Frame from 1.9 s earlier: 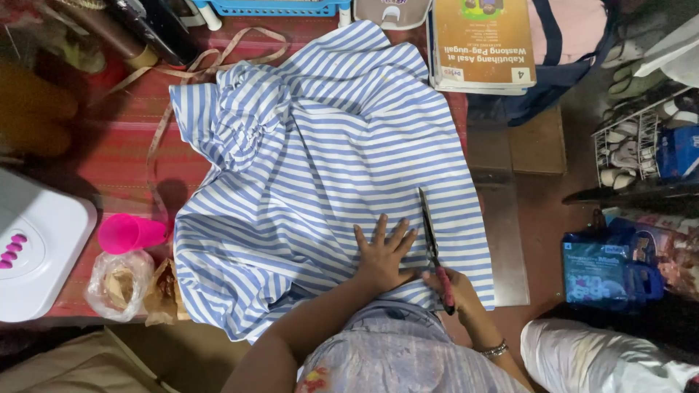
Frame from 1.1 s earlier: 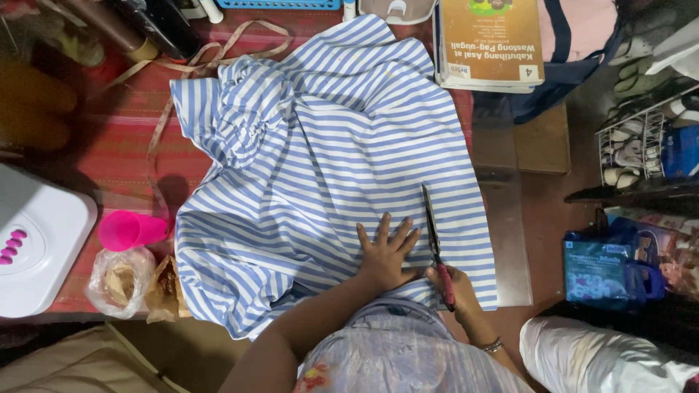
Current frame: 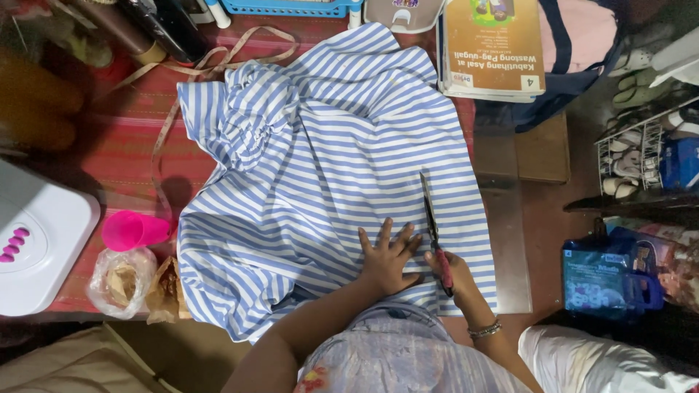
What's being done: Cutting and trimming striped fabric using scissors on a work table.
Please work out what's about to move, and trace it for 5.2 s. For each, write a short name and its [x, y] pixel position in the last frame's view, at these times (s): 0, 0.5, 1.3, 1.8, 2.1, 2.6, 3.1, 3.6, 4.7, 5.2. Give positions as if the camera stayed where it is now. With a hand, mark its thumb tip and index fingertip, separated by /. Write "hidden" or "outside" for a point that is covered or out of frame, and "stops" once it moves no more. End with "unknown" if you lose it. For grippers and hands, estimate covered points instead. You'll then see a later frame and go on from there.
red-handled scissors: [435, 238] [432, 241] [431, 224] [437, 234] [445, 259] [441, 313] [446, 324] [445, 328] [439, 315] [435, 311]
blue and white striped garment: [330, 187] [330, 187] [329, 188] [333, 196] [336, 209] [337, 237] [340, 235] [341, 210] [353, 192] [344, 199]
left hand: [416, 274]/[421, 235] [417, 273]/[421, 235] [416, 273]/[420, 237] [353, 227]/[361, 202] [353, 237]/[358, 233] [359, 279]/[353, 285] [396, 215]/[391, 205] [398, 187]/[383, 140] [426, 151]/[429, 140] [412, 264]/[426, 253]
right hand: [420, 250]/[427, 260] [415, 258]/[424, 266] [414, 235]/[420, 241] [422, 252]/[429, 251] [433, 281]/[439, 275] [444, 329]/[440, 325] [437, 351]/[443, 358] [436, 347]/[435, 364] [428, 340]/[430, 348] [431, 335]/[435, 350]

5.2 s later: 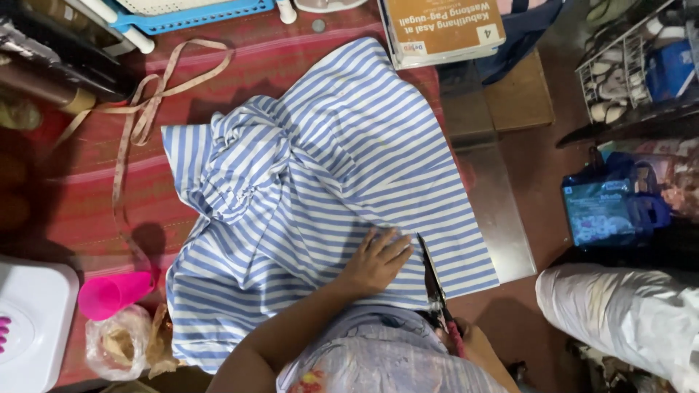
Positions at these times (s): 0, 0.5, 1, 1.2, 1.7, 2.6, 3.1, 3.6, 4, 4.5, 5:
red-handled scissors: [439, 299] [437, 293] [434, 291] [435, 292] [433, 290] [435, 293] [435, 289] [432, 280] [432, 280] [428, 266] [428, 266]
left hand: [402, 262]/[414, 249] [399, 278]/[405, 259] [402, 277]/[410, 260] [403, 277]/[411, 259] [405, 281]/[410, 263] [405, 281]/[410, 265] stops
right hand: [439, 325]/[446, 339] [429, 318]/[433, 322] [426, 317]/[429, 320] [425, 317]/[431, 326] [427, 315]/[436, 331] [424, 321]/[430, 325] [428, 317]/[434, 325] [424, 304]/[433, 316] [426, 306]/[429, 309] [419, 288]/[431, 298] [419, 289]/[431, 297]

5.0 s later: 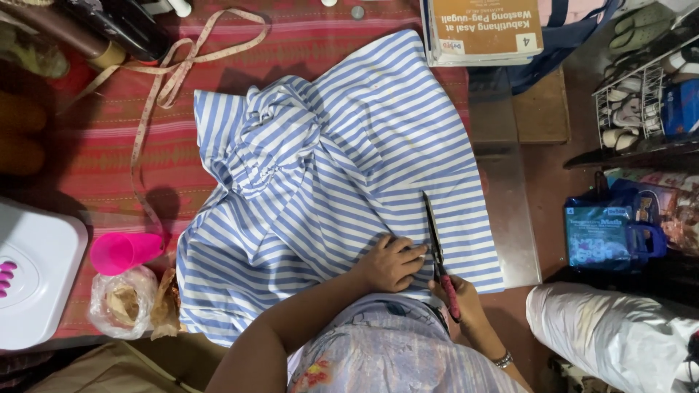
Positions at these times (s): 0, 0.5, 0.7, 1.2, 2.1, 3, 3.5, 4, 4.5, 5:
red-handled scissors: [439, 261] [436, 247] [435, 248] [435, 248] [434, 237] [432, 227] [432, 218] [431, 216] [435, 255] [434, 279]
blue and white striped garment: [331, 199] [331, 200] [331, 201] [331, 201] [331, 205] [329, 205] [331, 206] [329, 206] [338, 215] [342, 225]
left hand: [414, 277]/[422, 261] [415, 279]/[421, 266] [416, 277]/[422, 266] [423, 209]/[418, 183] [423, 215]/[413, 182] [421, 216]/[415, 186] [420, 218]/[416, 193] [420, 216]/[416, 195] [412, 194]/[397, 159] [416, 151]/[405, 126]
right hand: [427, 283]/[439, 292] [425, 265]/[430, 278] [422, 267]/[429, 279] [421, 270]/[429, 277] [420, 257]/[431, 268] [421, 245]/[426, 251] [421, 236]/[429, 244] [417, 231]/[427, 239] [428, 276]/[431, 276] [422, 309]/[425, 299]

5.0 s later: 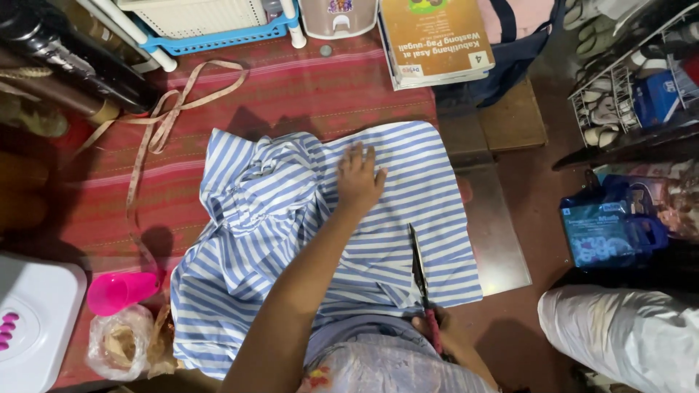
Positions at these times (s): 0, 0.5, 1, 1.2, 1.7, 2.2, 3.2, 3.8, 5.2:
red-handled scissors: [422, 289] [424, 280] [422, 281] [425, 281] [423, 293] [424, 285] [433, 303] [473, 345] [438, 322]
left hand: [385, 167]/[372, 146] [393, 161]/[387, 136] [391, 227]/[397, 174] [392, 223]/[380, 185] [406, 228]/[404, 195] [411, 229]/[404, 192] [408, 246]/[415, 239] [408, 238]/[416, 233] [406, 244]/[412, 243]
right hand: [412, 321]/[416, 311] [414, 307]/[414, 303] [415, 308]/[417, 304] [417, 307]/[421, 308] [417, 319]/[420, 326] [416, 309]/[418, 315] [428, 324]/[424, 328] [480, 374]/[473, 367] [439, 353]/[439, 359]

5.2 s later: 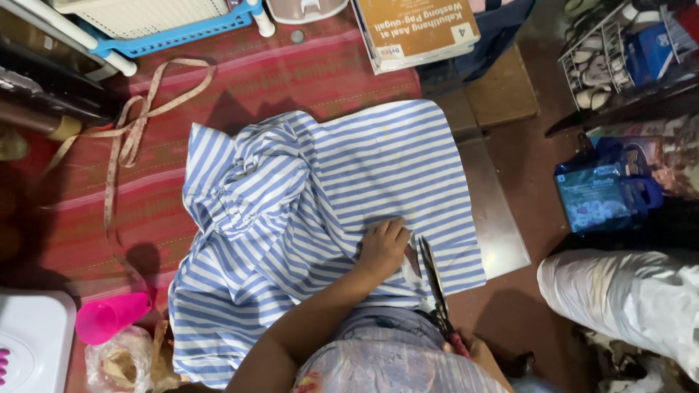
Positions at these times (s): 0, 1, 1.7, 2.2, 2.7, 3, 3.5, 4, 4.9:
red-handled scissors: [441, 309] [427, 279] [427, 277] [423, 261] [422, 261] [421, 254] [417, 244] [416, 244] [416, 230]
left hand: [402, 235]/[408, 233] [403, 243]/[408, 238] [397, 192]/[385, 162] [392, 196]/[379, 164] [392, 196]/[378, 165] [394, 199]/[383, 167] stops
right hand: [445, 340]/[445, 345] [418, 302]/[425, 312] [417, 303]/[423, 313] [415, 283]/[418, 287] [411, 285]/[414, 285] [413, 276]/[418, 275] [406, 263]/[410, 267] [404, 262]/[412, 268] [405, 243]/[410, 251]

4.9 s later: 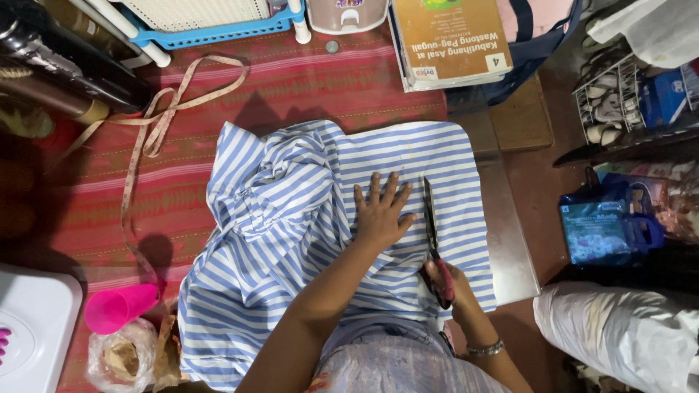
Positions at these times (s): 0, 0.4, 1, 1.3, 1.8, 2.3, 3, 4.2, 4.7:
red-handled scissors: [434, 247] [432, 242] [436, 245] [434, 234] [433, 226] stops
left hand: [415, 214]/[410, 184] [415, 214]/[410, 183] [409, 194]/[405, 167] [405, 159]/[399, 131] [389, 126]/[391, 128] [391, 118]/[395, 114] [408, 153]/[396, 121] [406, 164]/[395, 122] [407, 165]/[395, 122]
right hand: [423, 259]/[425, 267] [416, 257]/[421, 266] [418, 263]/[426, 268] [423, 250]/[427, 256] [423, 241]/[432, 256] [423, 241]/[426, 253] [425, 235]/[428, 246] [426, 237]/[429, 247] [421, 240]/[427, 248]

